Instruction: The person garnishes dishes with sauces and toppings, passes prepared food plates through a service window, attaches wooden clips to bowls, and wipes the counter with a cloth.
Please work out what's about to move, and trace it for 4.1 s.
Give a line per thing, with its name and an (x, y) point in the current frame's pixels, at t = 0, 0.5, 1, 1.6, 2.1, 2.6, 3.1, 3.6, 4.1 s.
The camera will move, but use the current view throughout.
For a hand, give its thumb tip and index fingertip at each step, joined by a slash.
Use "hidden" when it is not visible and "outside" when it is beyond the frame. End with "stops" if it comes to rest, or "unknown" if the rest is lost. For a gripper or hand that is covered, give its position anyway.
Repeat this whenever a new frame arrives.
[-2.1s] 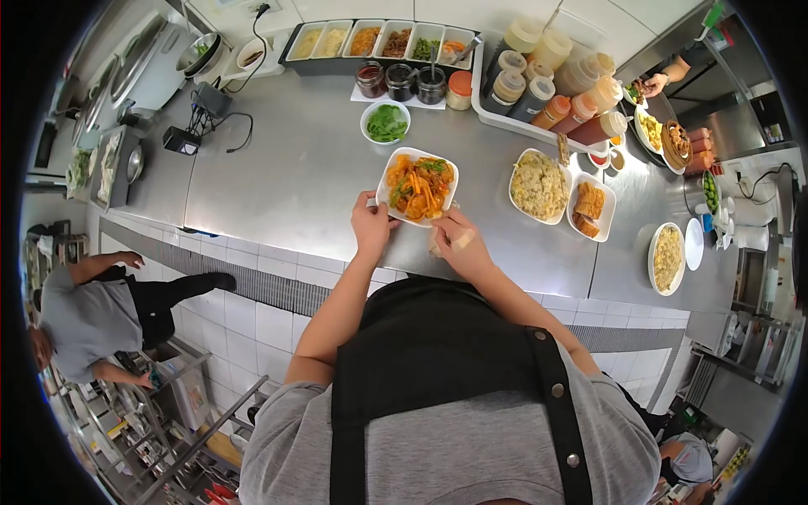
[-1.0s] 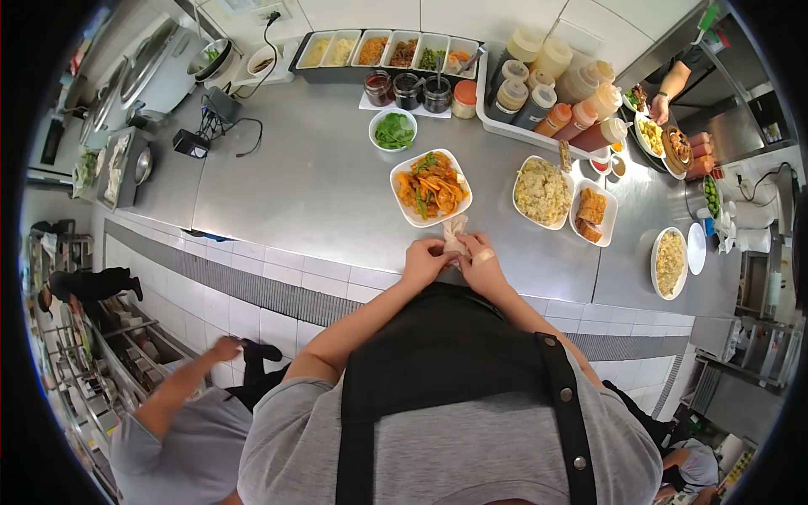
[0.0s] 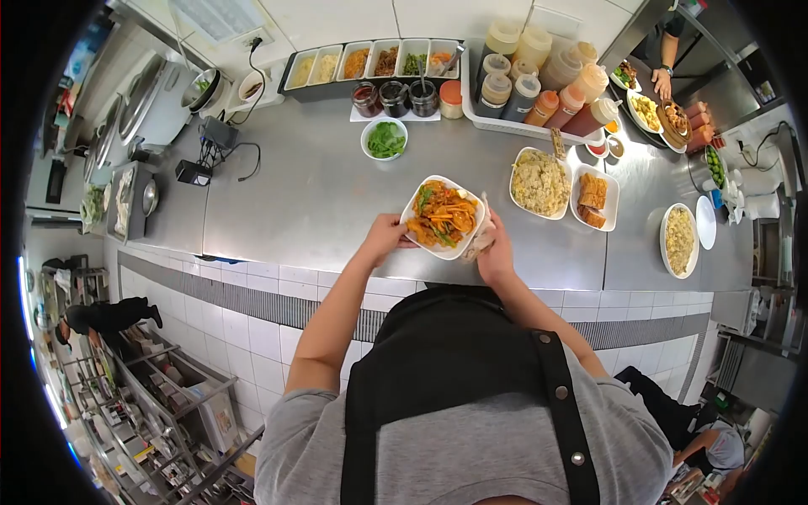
white square bowl of orange stir-fry: (443, 216) (422, 175) (325, 157) (314, 111) (319, 100) (329, 127) (494, 136) (684, 202) (675, 196)
crumpled pale pink cloth: (480, 237) (438, 242) (456, 186) stops
left hand: (408, 226)/(416, 225) (385, 205)/(398, 202) (316, 195)/(326, 191) (311, 147)/(322, 146) (315, 133)/(326, 131) (314, 164)/(325, 169) (431, 163)/(441, 167) (643, 206)/(645, 209) (645, 205)/(647, 211)
right hand: (491, 222)/(484, 202) (469, 175)/(420, 191) (391, 83)/(403, 87) (358, 55)/(352, 53) (322, 74)/(318, 74) (432, 145)/(433, 145) (488, 234)/(474, 220) (656, 290)/(660, 285) (675, 296)/(681, 290)

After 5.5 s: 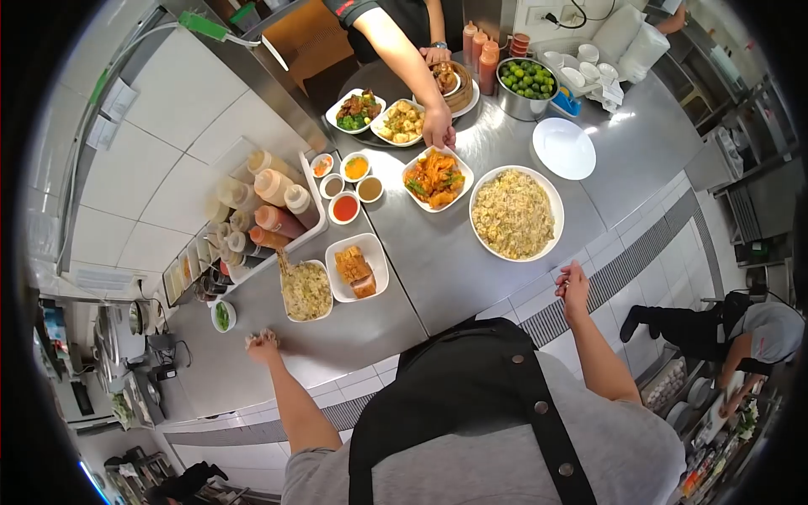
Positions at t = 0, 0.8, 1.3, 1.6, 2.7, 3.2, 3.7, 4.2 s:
white square bowl of crispy pork: (357, 268) (357, 268) (357, 268) (359, 268) (389, 269) stops
white paper order ticket: (120, 98) (120, 98) (120, 98) (120, 98) (120, 98) (118, 98) (158, 42) (158, 46)
left hand: (265, 335)/(263, 337) (287, 362)/(271, 358) (350, 310)/(357, 310) (343, 297)/(357, 299) (268, 344)/(263, 348) (129, 104)/(105, 100) (172, 54)/(142, 43) (126, 108)/(99, 121)
right hand: (575, 262)/(563, 271) (531, 227)/(526, 235) (460, 255)/(457, 251) (396, 282)/(405, 287) (545, 320)/(552, 318) (531, 332)/(537, 331) (526, 329)/(533, 328) (518, 326)/(525, 325)

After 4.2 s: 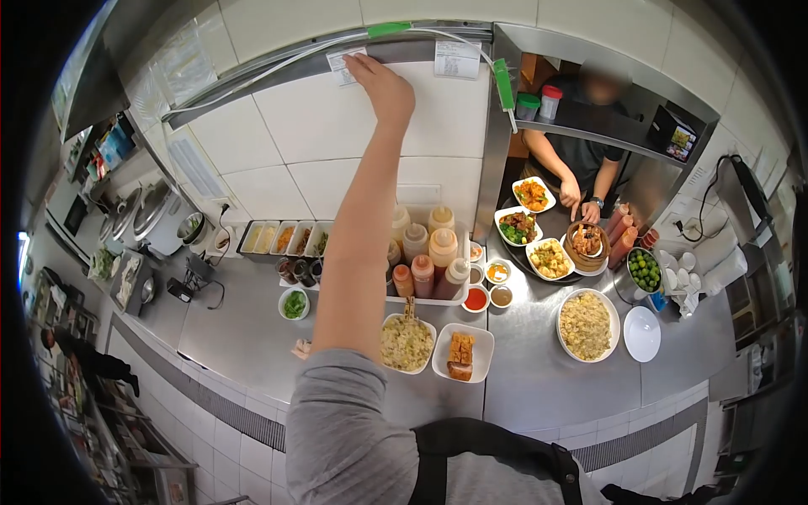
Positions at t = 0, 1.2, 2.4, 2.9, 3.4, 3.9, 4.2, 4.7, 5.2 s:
crumpled pale pink cloth: (302, 348) (302, 348) (302, 348) (311, 349) (316, 358) (321, 360) (342, 377) (352, 373) (258, 366)
white square bowl of fried rice: (407, 343) (407, 343) (435, 362) stops
white paper order ticket: (347, 64) hidden hidden (474, 72) hidden hidden hidden hidden hidden
left hand: (391, 75)/(360, 55) (373, 208)/(343, 178) (399, 378)/(398, 366) (336, 354)/(327, 350) (330, 358)/(332, 363) (330, 364)/(329, 364) (339, 377)/(343, 376) (363, 381)/(353, 362) (258, 373)/(253, 358)
right hand: (544, 451)/(548, 453) (534, 438)/(538, 437) (523, 393)/(523, 378) (584, 339)/(603, 307) (638, 383)/(650, 379) (646, 348)/(643, 353) (661, 362)/(656, 365) (483, 353)/(489, 337) (368, 426)/(358, 416)

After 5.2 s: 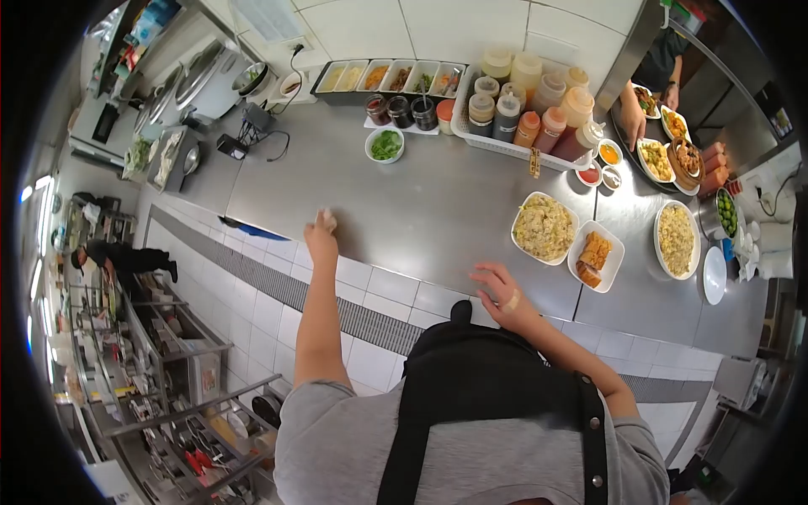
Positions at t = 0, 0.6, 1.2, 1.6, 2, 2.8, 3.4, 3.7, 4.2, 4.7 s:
crumpled pale pink cloth: (327, 221) (477, 178) (417, 289) (623, 398) (685, 362) (676, 335) stops
empty white round plate: (715, 274) (715, 274) (715, 274) (715, 274) (715, 274) (724, 293) (659, 465) (597, 503) outside outside
left hand: (329, 228)/(326, 210) (488, 187)/(495, 170) (417, 308)/(436, 296) (622, 402)/(635, 387) (683, 360)/(686, 354) (721, 295)/(717, 287) (663, 457)/(664, 452) (636, 464)/(631, 462) (507, 432)/(497, 427) (489, 455)/(483, 452)
right hand: (483, 293)/(476, 278) (486, 316)/(483, 304) (522, 355)/(525, 344) (634, 400)/(635, 398) (652, 430)/(643, 425) (684, 417)/(680, 415) (646, 478)/(644, 472) outside outside outside

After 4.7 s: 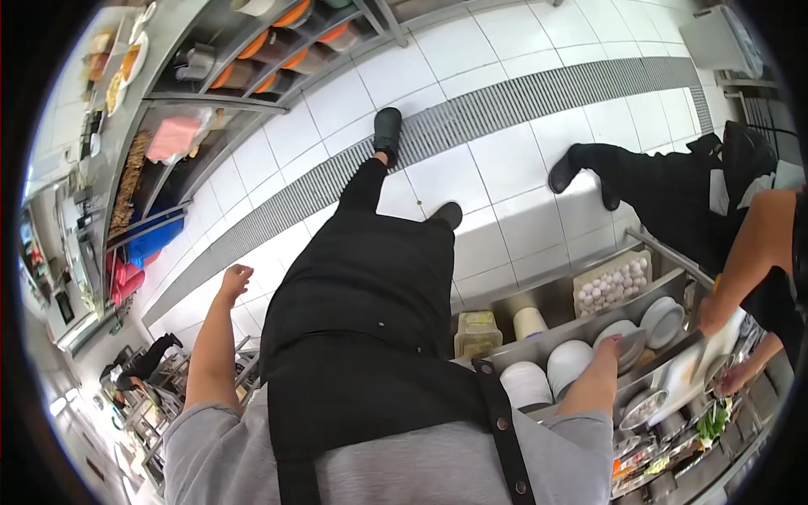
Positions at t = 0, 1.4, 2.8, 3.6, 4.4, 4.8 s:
left hand: (252, 270)/(251, 271) (262, 274)/(263, 278) (144, 199)/(146, 192) (139, 193)/(139, 191) (133, 189)/(134, 187) (132, 190)/(135, 189)
right hand: (627, 308)/(626, 303) (443, 173)/(442, 175) (82, 187)/(76, 187) (101, 215)/(97, 209) (102, 214)/(98, 209) (99, 209)/(95, 201)

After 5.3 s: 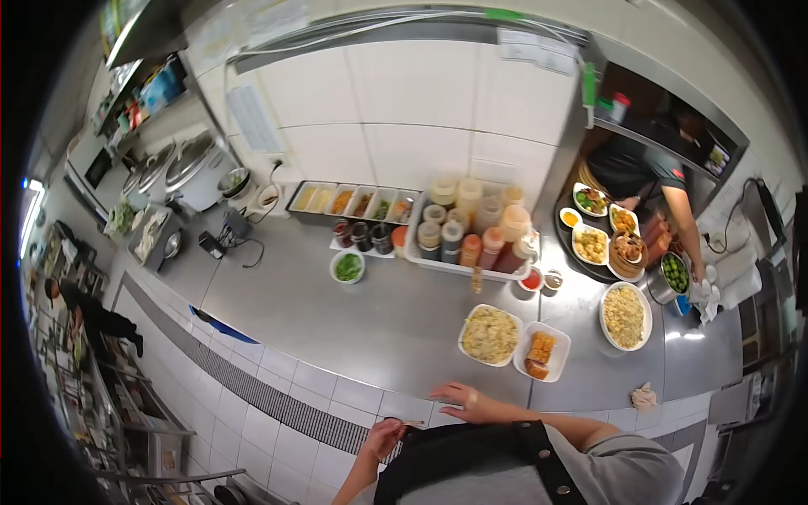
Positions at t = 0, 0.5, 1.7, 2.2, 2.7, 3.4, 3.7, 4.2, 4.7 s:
white square bowl of fried rice: (490, 335) (490, 335) (487, 338) (487, 335) (500, 337) (522, 332) (542, 331) stops
white square bowl of crispy pork: (542, 352) (542, 352) (541, 352) (549, 352) (578, 350) stops
wooden clip: (412, 423) (632, 345) (678, 319) stops
left hand: (396, 424)/(398, 423) (539, 372)/(540, 365) (503, 309)/(496, 304) (458, 315)/(463, 332) (468, 320)/(475, 336) (497, 321)/(497, 338) (515, 321)/(514, 337) (476, 329)/(469, 336) (508, 319)/(509, 325)
right hand: (443, 409)/(433, 393) (558, 375)/(555, 361) (559, 362)/(559, 358) (568, 365)/(566, 356) (617, 346)/(611, 341) (627, 344)/(626, 337) (625, 351)/(624, 346) (627, 374)/(629, 370) (644, 398)/(650, 393)

